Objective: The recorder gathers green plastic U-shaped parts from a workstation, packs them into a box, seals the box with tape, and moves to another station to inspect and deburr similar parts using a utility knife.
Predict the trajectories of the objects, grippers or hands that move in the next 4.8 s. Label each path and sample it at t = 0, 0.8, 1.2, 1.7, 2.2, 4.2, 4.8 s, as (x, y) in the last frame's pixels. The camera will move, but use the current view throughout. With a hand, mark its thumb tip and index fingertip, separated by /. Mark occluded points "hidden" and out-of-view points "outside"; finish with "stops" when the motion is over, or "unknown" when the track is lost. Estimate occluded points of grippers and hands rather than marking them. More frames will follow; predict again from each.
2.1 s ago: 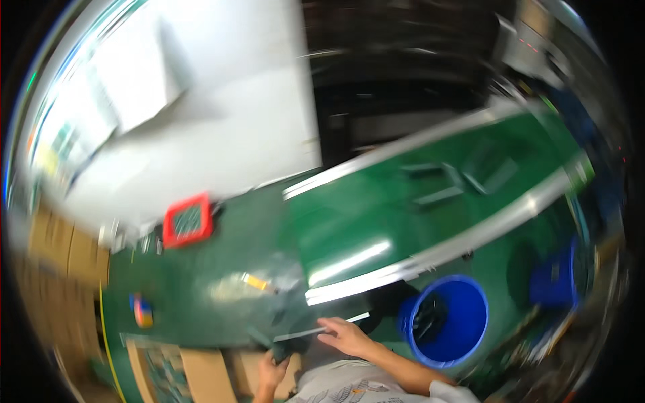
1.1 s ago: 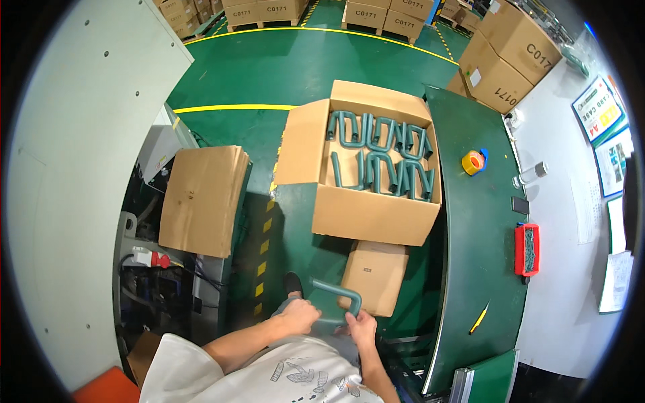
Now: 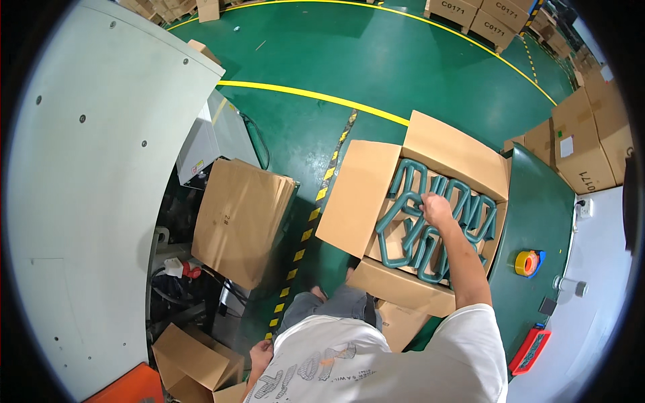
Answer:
green U-shaped plastic part: (399, 214) (398, 213) (390, 218) (390, 231) (390, 231) hidden hidden
flat cardboard sheet marked 2#: (238, 222) (238, 222) (238, 222) (238, 218) (250, 220) (421, 227) (423, 227)
left hand: (270, 345)/(268, 341) (265, 334)/(263, 331) (268, 336)/(267, 333) (255, 265)/(240, 256) (276, 257)/(266, 244) (317, 253)/(319, 257) (337, 250)/(333, 242)
right hand: (423, 208)/(425, 202) (416, 212)/(415, 210) (404, 210)/(405, 211) (412, 270)/(411, 263) (378, 365)/(379, 364) (462, 302)/(458, 299) (453, 271)/(469, 261)

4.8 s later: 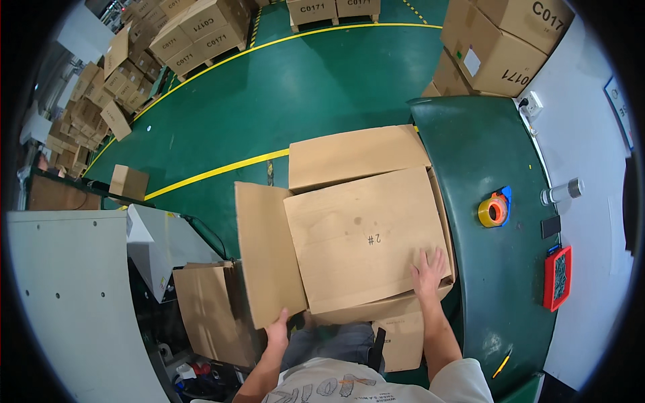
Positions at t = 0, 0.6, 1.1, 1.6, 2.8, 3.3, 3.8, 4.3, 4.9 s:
flat cardboard sheet marked 2#: (367, 240) (393, 235) (391, 230) (364, 238) (342, 259) (349, 263) (347, 239) hidden hidden
cardboard box of green parts: (353, 230) (364, 228) (362, 237) (338, 249) (344, 247) (339, 237) (333, 229) (329, 255) (343, 255)
left hand: (285, 308)/(280, 302) (326, 294)/(308, 291) (306, 276)/(297, 276) (266, 243)/(263, 243) (251, 279)/(261, 274) (265, 286)/(259, 267) (270, 272)/(262, 267) (273, 263)/(263, 254) (276, 222)/(274, 228)
right hand: (416, 266)/(426, 249) (447, 277)/(455, 274) (437, 285)/(443, 285) (406, 317)/(407, 312) (401, 277)/(406, 272) (426, 214)/(435, 210) (425, 215)/(432, 203) (427, 274)/(419, 257) (408, 284)/(419, 275)

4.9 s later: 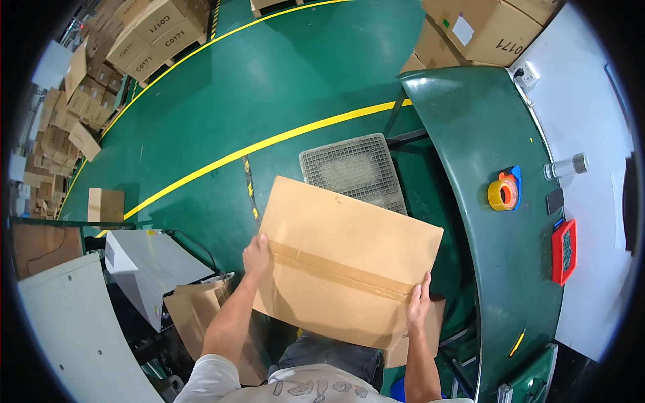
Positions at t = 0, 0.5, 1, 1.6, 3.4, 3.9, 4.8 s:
cardboard box of green parts: (345, 264) (353, 226) (345, 227) (349, 215) (290, 213) (290, 213) (312, 198)
orange and blue tape dispenser: (505, 190) (505, 190) (501, 192) (476, 184) (309, 233) (335, 227) (319, 227)
left hand: (263, 234)/(261, 239) (262, 208)/(260, 217) (259, 211)/(259, 221) (273, 210)/(272, 220) (297, 225)/(300, 223) (231, 210)/(231, 213) (277, 208)/(279, 216)
right hand: (418, 284)/(428, 271) (429, 224)/(435, 213) (512, 196)/(521, 192) (485, 194)/(488, 169) (328, 248)/(331, 233) (347, 235)/(354, 229) (326, 237)/(348, 233)

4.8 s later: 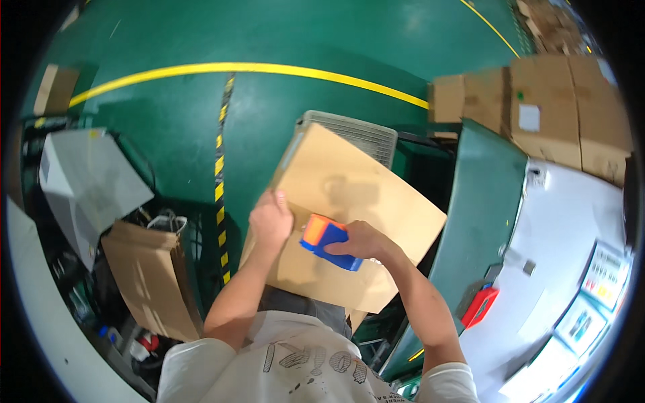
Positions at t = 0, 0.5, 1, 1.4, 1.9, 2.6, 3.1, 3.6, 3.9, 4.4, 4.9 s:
cardboard box of green parts: (341, 217) (343, 234) (327, 230) (324, 226) (325, 231) (310, 218) (309, 183) (208, 35) (156, 2) hidden hidden
orange and blue tape dispenser: (331, 242) (424, 294) (442, 302) (396, 274) (486, 187) (494, 171) stops
left hand: (280, 191)/(274, 193) (246, 176)/(239, 183) (237, 173)/(229, 176) (235, 172)/(227, 173) (236, 173)/(231, 177) (218, 174)/(220, 180) (204, 137)/(208, 153) (86, 71)/(95, 86) (60, 95)/(70, 102) unknown
right hand: (330, 250)/(345, 246) (417, 303)/(425, 294) (433, 306)/(442, 306) (379, 268)/(379, 271) (476, 185)/(477, 194) (351, 243)/(359, 239) (395, 219)/(397, 218) (391, 90)/(378, 93) outside unknown

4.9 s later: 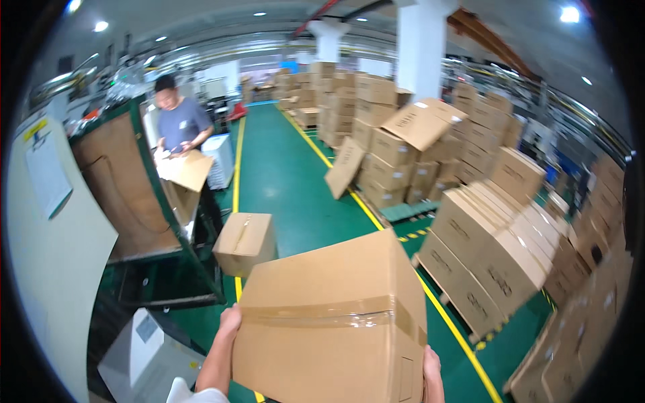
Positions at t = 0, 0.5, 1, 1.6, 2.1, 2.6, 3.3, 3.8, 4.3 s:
cardboard box of green parts: (331, 322) (363, 250) (406, 206) (467, 166) (496, 178) (499, 181) (501, 187) (501, 187) hidden
left hand: (233, 302)/(235, 312) (289, 251)/(291, 263) (344, 182)/(346, 187) (437, 124)/(437, 128) (472, 144)/(473, 148) (476, 144)/(479, 146) (427, 206)/(426, 210) (466, 251)/(464, 254) (464, 289)/(462, 289)
right hand: (426, 346)/(420, 348) (445, 243)/(437, 247) (457, 214)/(452, 220) (492, 200)/(487, 201) (510, 214)/(508, 214) (513, 218)/(511, 217) (401, 268)/(400, 274) (428, 289)/(427, 292) (372, 307)/(367, 309)

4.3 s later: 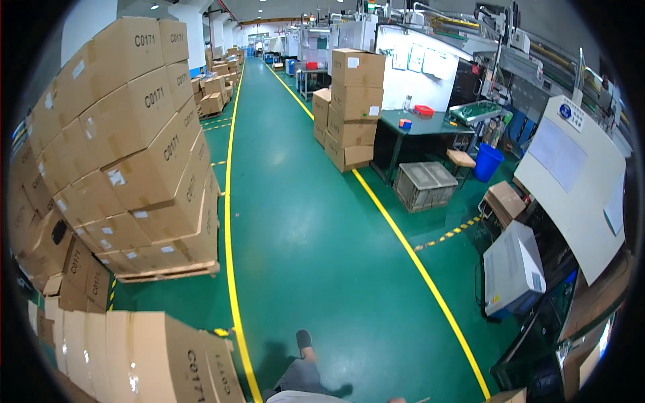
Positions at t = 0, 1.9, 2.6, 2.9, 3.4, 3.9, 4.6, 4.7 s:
empty C0171 cardboard box: (358, 69) (358, 69) (345, 66) (354, 72) (349, 60) (371, 76) (382, 108) (386, 114)
left hand: (251, 397)/(253, 399) (295, 161)/(295, 162) (297, 157)/(296, 160) (309, 119)/(309, 122) (327, 87)/(328, 89) (347, 84)/(356, 87) (368, 106)/(372, 103) (365, 109)/(368, 105)
right hand: (383, 402)/(388, 401) (373, 172)/(372, 173) (383, 63)/(383, 62) (400, 57)/(403, 56) (388, 49)/(391, 49) (403, 32)/(408, 32) (406, 53)/(413, 56) (404, 61)/(410, 64)

